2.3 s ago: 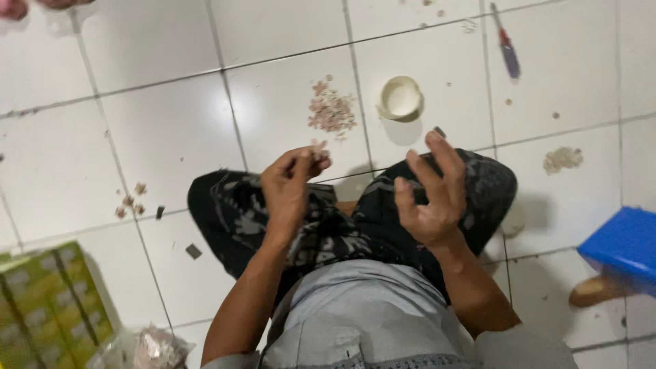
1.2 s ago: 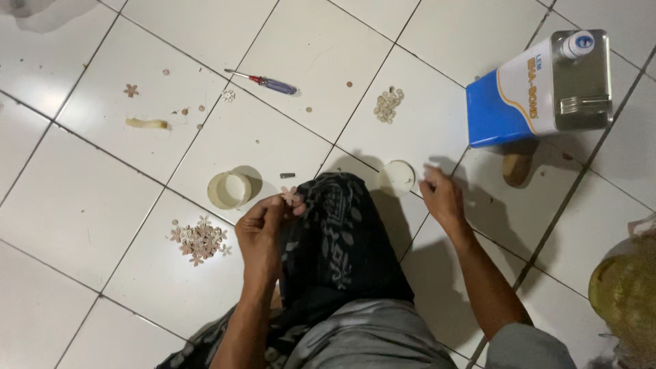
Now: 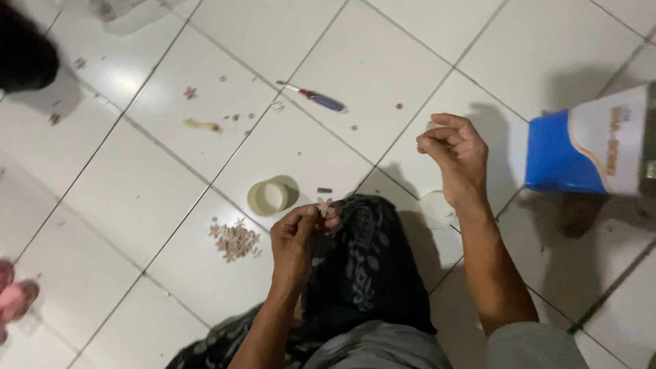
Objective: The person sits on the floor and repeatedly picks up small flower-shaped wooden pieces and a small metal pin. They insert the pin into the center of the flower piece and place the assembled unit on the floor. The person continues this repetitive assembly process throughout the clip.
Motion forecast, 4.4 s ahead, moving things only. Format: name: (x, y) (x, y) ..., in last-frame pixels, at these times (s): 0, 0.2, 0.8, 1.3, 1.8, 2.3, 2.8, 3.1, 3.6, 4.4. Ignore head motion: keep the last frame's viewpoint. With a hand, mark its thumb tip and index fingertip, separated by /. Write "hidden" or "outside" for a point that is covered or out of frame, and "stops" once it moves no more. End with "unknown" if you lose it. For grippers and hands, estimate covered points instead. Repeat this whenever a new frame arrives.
pink flower-shaped piece: (325, 207) (297, 219) (238, 274) (238, 279) (247, 283) (260, 283) (260, 286) (261, 286) (261, 284) hidden
small round metal pin: (420, 150) (360, 184) (238, 283) (235, 286) (247, 284) (260, 284) (262, 288) (261, 288) (261, 284) hidden
left hand: (312, 208)/(326, 208) (288, 219)/(304, 216) (254, 255)/(268, 239) (256, 259)/(271, 244) (260, 268)/(274, 254) (268, 271)/(282, 259) (274, 274)/(280, 271) (270, 274)/(275, 269) (265, 273)/(274, 268) outside
right hand: (424, 142)/(434, 121) (370, 169)/(374, 144) (273, 248)/(263, 223) (271, 244)/(260, 224) (273, 259)/(264, 223) (283, 254)/(277, 224) (283, 267)/(275, 231) (284, 264)/(278, 230) (284, 259)/(276, 228) (297, 186)/(288, 167)

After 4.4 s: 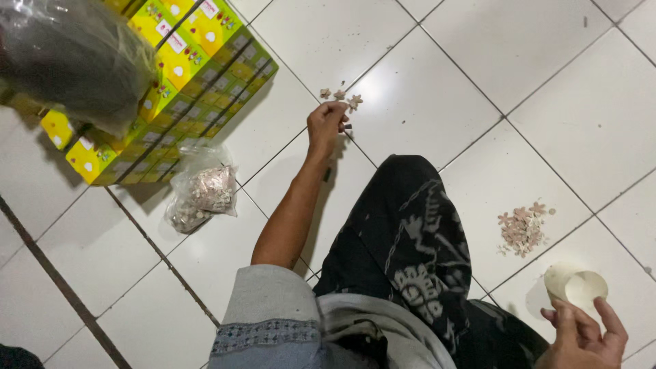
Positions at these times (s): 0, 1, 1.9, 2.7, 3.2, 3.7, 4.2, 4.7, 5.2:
pink flower-shaped piece: hidden (318, 119) (346, 129) stops
small round metal pin: hidden (318, 119) (346, 129) stops
pink flower-shaped piece: hidden hidden hidden hidden hidden hidden (502, 238) (492, 219) (483, 216)
small white glue cup: (577, 287) (577, 287) (577, 287) (577, 287) (603, 266) (586, 269) (586, 269) (589, 273) (594, 290)
pile of pink flower pieces: (523, 230) (523, 230) (523, 230) (536, 228) (557, 225) (610, 211) stops
left hand: (346, 103)/(349, 106) (307, 119)/(311, 135) (456, 230)/(444, 238) (474, 256)/(498, 240) (461, 258)/(487, 237) (482, 242)/(503, 223) (502, 236)/(497, 235) (498, 212)/(496, 218) (487, 209)/(484, 213)
right hand: (563, 311)/(594, 311) (552, 310)/(589, 309) (489, 249)/(528, 246) (516, 287)/(567, 299) (555, 255)/(635, 277) (520, 255)/(552, 249) (513, 247)/(540, 237) (541, 267)/(621, 272) (512, 215)/(565, 226)

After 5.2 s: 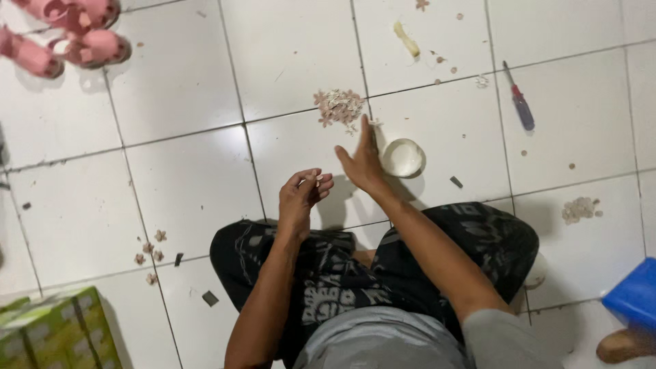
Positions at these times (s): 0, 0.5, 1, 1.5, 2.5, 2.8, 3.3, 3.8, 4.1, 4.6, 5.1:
pink flower-shaped piece: (319, 177) (328, 186) (333, 185) (334, 183) (365, 178) (369, 178) (367, 180) (368, 180) (368, 177) (348, 185) (441, 198)
left hand: (311, 174)/(319, 172) (319, 179)/(325, 179) (325, 181)/(329, 181) (324, 181)/(329, 182) (352, 175)/(366, 173) (357, 179)/(372, 175) (359, 182)/(374, 178) (356, 179)/(371, 177) (357, 181)/(372, 179) (338, 183)/(346, 185) (434, 191)/(437, 199)
right hand: (338, 147)/(370, 112) (379, 151)/(409, 112) (380, 165)/(393, 148) (389, 169)/(398, 159) (371, 194)/(370, 184) (372, 193)/(368, 185) (371, 193)/(369, 183) (371, 192)/(375, 184) (373, 197)/(367, 186) (421, 209)/(444, 195) (581, 248)/(598, 248)

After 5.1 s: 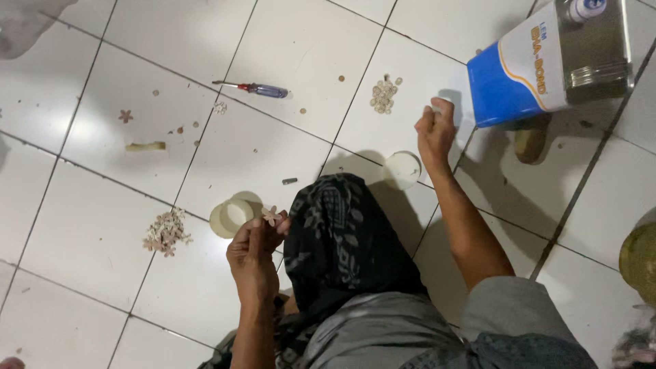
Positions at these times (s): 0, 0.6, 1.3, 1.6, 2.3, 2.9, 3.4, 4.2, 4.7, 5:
pink flower-shaped piece: (271, 215) (295, 202) (285, 202) (259, 221) (201, 282) (209, 280) (216, 278) (222, 277) stops
small round metal pin: hidden hidden (426, 98) (375, 114) (229, 251) (230, 277) (238, 271) (242, 265) stops
left hand: (256, 221)/(271, 218) (280, 202)/(295, 202) (269, 204)/(285, 201) (242, 227)/(261, 220) (188, 296)/(208, 277) (195, 294)/(212, 274) (203, 293)/(219, 274) (207, 290)/(225, 270) (210, 287)/(226, 267) (211, 287)/(228, 268)
right hand: (422, 104)/(431, 90) (397, 87)/(406, 62) (426, 94)/(445, 73) (381, 109)/(395, 76) (231, 243)/(214, 219) (233, 270)/(217, 253) (234, 263)/(221, 241) (243, 258)/(229, 231) (242, 260)/(229, 235) (243, 260)/(229, 238)

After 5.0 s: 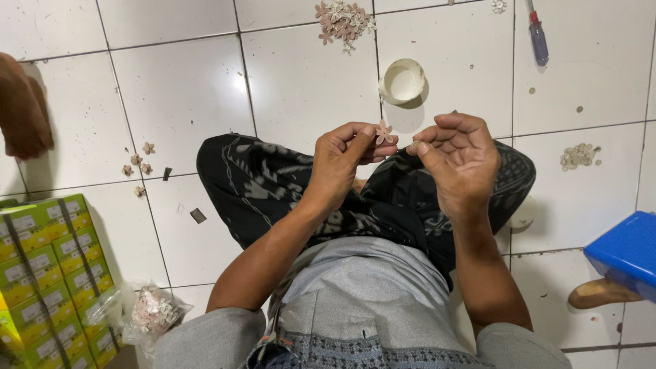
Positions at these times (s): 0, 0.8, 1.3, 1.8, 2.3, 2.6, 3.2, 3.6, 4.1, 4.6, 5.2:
pink flower-shaped piece: (383, 132) (384, 136) (386, 137) (387, 140) (395, 146) (397, 144) (398, 148) (396, 152) (395, 156) (393, 156) (354, 141)
small round metal pin: (411, 150) (409, 149) (393, 144) (389, 142) (395, 146) (397, 144) (399, 149) (396, 152) (395, 156) (393, 156) (354, 141)
left hand: (368, 127)/(385, 131) (369, 132)/(386, 134) (373, 134)/(388, 136) (379, 137)/(395, 141) (380, 140)/(397, 145) (387, 147)/(400, 148) (389, 152)/(396, 150) (383, 148)/(386, 149) (380, 151)/(383, 155) (380, 152)/(382, 156) (352, 135)/(358, 135)
right hand: (422, 143)/(440, 119) (419, 148)/(440, 116) (400, 146)/(425, 119) (402, 144)/(425, 119) (411, 143)/(424, 114) (403, 145)/(422, 114) (410, 144)/(424, 114) (409, 146)/(420, 116) (396, 158)/(411, 122) (393, 157)/(410, 122) (416, 143)/(429, 117)

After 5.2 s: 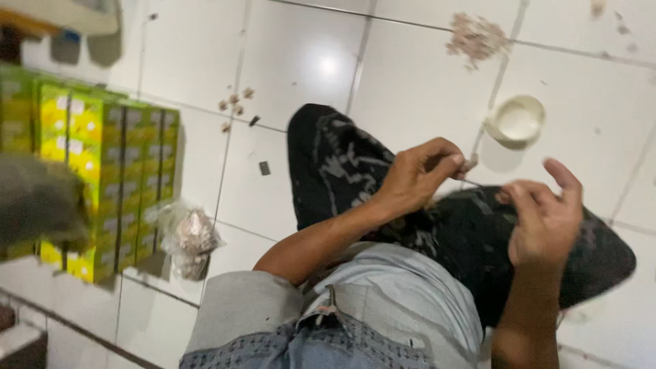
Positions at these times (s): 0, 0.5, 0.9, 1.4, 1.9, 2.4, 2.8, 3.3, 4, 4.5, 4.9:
pink flower-shaped piece: (468, 164) (270, 109) (219, 127) (220, 128) (218, 123) stops
small round metal pin: (468, 164) (270, 109) (219, 127) (220, 128) (218, 123) stops
left hand: (460, 157)/(463, 158) (279, 108)/(285, 107) (226, 116)/(231, 116) (229, 131)/(231, 133) (226, 132)/(241, 142) (400, 134)/(400, 145) (444, 133)/(437, 147) (441, 126)/(444, 94) (444, 115)/(442, 92) (444, 96)/(443, 102) (443, 102)/(442, 109)
right hand: (518, 189)/(543, 167) (535, 163)/(558, 145) (553, 141)/(581, 121) (535, 137)/(556, 119) (494, 142)/(507, 121) (459, 170)/(469, 147) (489, 145)/(508, 121) (478, 52)/(491, 24) (466, 63)/(476, 32) (468, 97)/(494, 66) (473, 100)/(493, 79)

